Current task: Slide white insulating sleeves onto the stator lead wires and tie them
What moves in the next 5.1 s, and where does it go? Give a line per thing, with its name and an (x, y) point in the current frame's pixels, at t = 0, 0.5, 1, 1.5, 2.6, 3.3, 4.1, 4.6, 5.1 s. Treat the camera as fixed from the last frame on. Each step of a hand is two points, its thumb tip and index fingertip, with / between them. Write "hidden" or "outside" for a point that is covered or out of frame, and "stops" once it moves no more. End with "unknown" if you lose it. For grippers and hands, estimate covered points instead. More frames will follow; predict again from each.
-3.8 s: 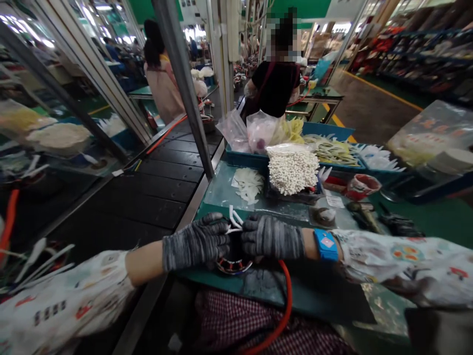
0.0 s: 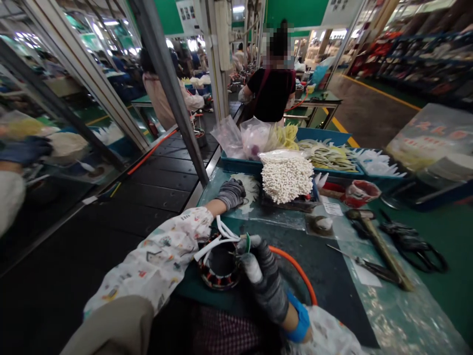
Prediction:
stator with orange cable and white sleeves: (220, 264) (220, 264) (220, 264) (227, 260) (220, 260) (227, 278) (241, 279) stops
green curved circuit board: (248, 244) (245, 244) (237, 267) (268, 233) hidden hidden hidden hidden hidden
left hand: (249, 198)/(245, 190) (250, 200)/(246, 193) (233, 190)/(232, 188) (221, 272)/(233, 265) unknown
right hand: (240, 255)/(237, 248) (237, 255)/(234, 250) (232, 281)/(230, 267) (266, 242)/(262, 240) (212, 275)/(204, 264) (224, 310)/(207, 300) (247, 308)/(244, 277) (251, 299)/(251, 269) (252, 304)/(251, 273)

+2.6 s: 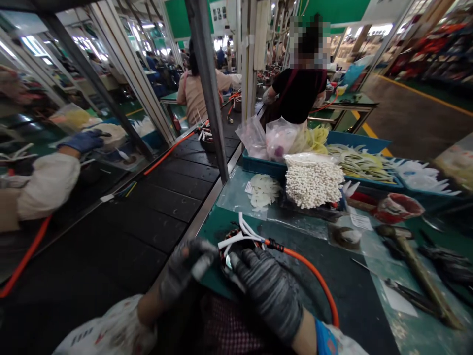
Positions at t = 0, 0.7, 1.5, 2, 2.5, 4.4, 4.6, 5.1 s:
stator with orange cable and white sleeves: (238, 254) (245, 273) (258, 276) (259, 281) (259, 279) (251, 247) stops
right hand: (229, 267)/(222, 256) (240, 303)/(224, 290) (262, 306)/(261, 275) (266, 298)/(268, 269) (267, 303)/(268, 272) (320, 207)/(323, 202) (329, 197)/(333, 190) (375, 222)/(383, 237)

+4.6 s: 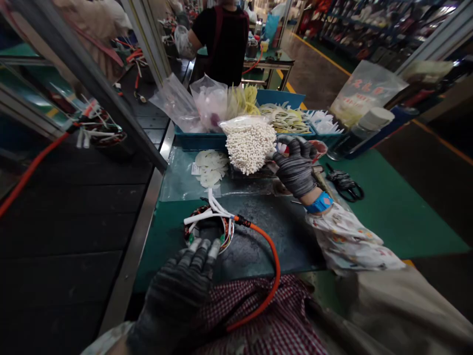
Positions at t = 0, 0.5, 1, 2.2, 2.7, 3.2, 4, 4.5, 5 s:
green curved circuit board: (222, 237) (222, 239) (224, 240) hidden hidden (222, 244) (226, 236) (225, 226) (224, 226)
white cable tie: hidden hidden (237, 262) (226, 254) hidden hidden (236, 214) (228, 201) (227, 200)
white cable tie: hidden hidden hidden hidden hidden hidden hidden (239, 244) (234, 254)
left hand: (195, 265)/(214, 247) (205, 253)/(219, 247) (227, 250)/(222, 245) (229, 252)/(224, 241) (228, 250)/(226, 238) (200, 251)/(217, 244) (214, 243)/(209, 245) (218, 242)/(214, 238) (222, 243)/(213, 239)
right hand: (268, 158)/(270, 151) (299, 171)/(305, 182) (265, 282)/(248, 279) (225, 247)/(220, 247) (209, 253)/(211, 262) (221, 225)/(214, 208) (230, 159)/(224, 151) (254, 209)/(254, 202) (257, 290)/(239, 281)

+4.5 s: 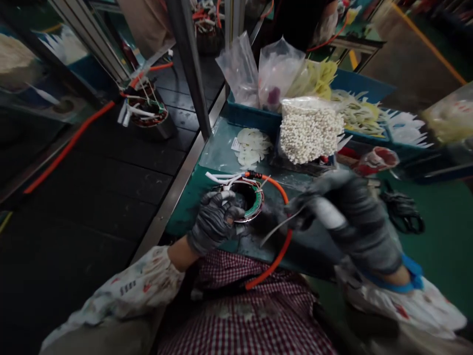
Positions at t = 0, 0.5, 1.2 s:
white cable tie: (281, 226) (261, 233) (249, 222)
right hand: (310, 196)/(311, 190) (281, 274)/(260, 259) (248, 197)/(239, 200)

